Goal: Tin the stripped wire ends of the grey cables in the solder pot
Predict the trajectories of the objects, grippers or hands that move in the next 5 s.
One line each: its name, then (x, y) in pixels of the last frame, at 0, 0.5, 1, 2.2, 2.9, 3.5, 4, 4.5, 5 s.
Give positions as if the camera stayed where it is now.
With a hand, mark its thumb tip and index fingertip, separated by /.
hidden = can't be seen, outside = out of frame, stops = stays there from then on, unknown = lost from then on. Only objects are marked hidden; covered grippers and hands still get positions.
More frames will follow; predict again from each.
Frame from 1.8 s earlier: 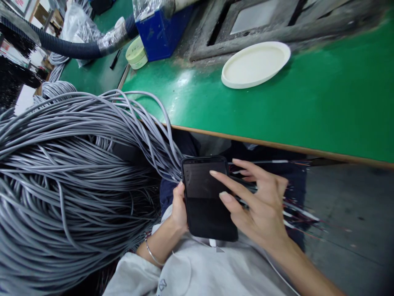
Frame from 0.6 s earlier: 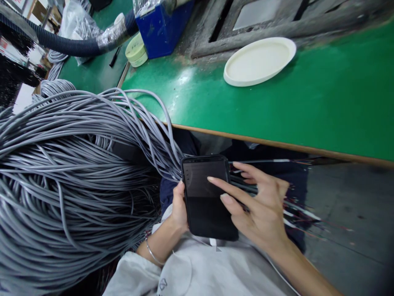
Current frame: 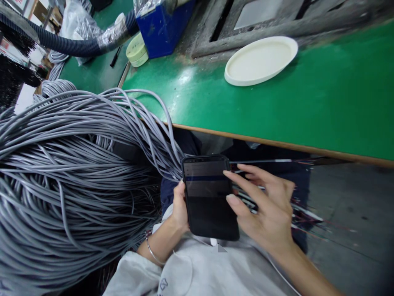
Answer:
left hand: (185, 176)/(209, 176) (187, 175)/(217, 182) (187, 175)/(226, 181) (185, 175)/(226, 182) (183, 173)/(229, 182) (184, 175)/(225, 182) (185, 174)/(229, 182) (185, 173)/(231, 184) (186, 173)/(231, 186)
right hand: (228, 189)/(231, 170) (227, 186)/(235, 164) (229, 188)/(233, 167) (223, 203)/(232, 174) (224, 202)/(234, 173) (224, 202)/(234, 173) (225, 201)/(234, 172) (228, 203)/(236, 174) (229, 203)/(238, 174)

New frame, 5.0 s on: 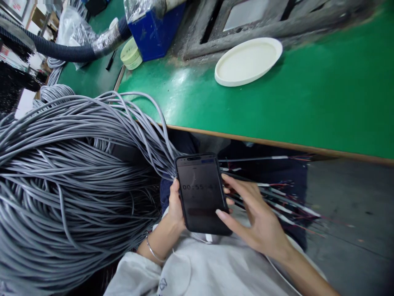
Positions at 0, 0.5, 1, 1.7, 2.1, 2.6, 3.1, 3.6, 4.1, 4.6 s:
black smartphone: (203, 194) (202, 194) (194, 193) (202, 196) (203, 198) (200, 199) (198, 199) (168, 203) (158, 202) (171, 225)
left hand: (178, 174)/(220, 185) (172, 172)/(221, 184) (165, 174)/(208, 184) (174, 174)/(215, 185) (178, 181)/(210, 186) (176, 180)/(215, 192) (176, 180)/(210, 188) (164, 200)/(173, 196) (170, 205)/(166, 199) (182, 238)/(167, 215)
right hand: (219, 202)/(224, 174) (220, 204)/(223, 174) (209, 213)/(221, 179) (216, 206)/(227, 177) (216, 207)/(225, 179) (221, 205)/(227, 177) (221, 201)/(222, 176) (195, 212)/(188, 207) (189, 223)/(186, 225) (181, 225)/(180, 224)

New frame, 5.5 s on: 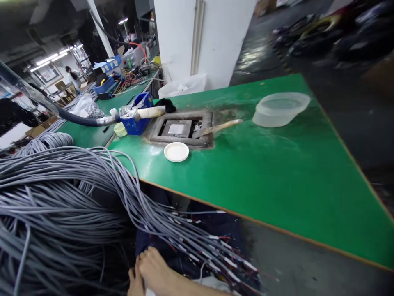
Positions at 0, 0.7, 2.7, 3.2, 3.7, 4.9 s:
bundle of grey cables: (71, 164) (71, 164) (41, 177) (53, 172) (45, 187) (24, 187)
right hand: (140, 277)/(141, 273) (153, 254)/(157, 253) unknown

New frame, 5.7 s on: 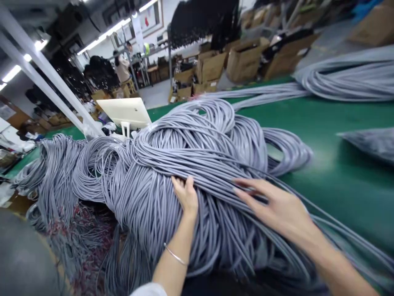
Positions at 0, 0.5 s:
bundle of grey cables: (212, 173) (194, 157)
left hand: (188, 174)/(178, 167) (189, 164)/(175, 163)
right hand: (234, 188)/(228, 182) (180, 135)/(192, 120)

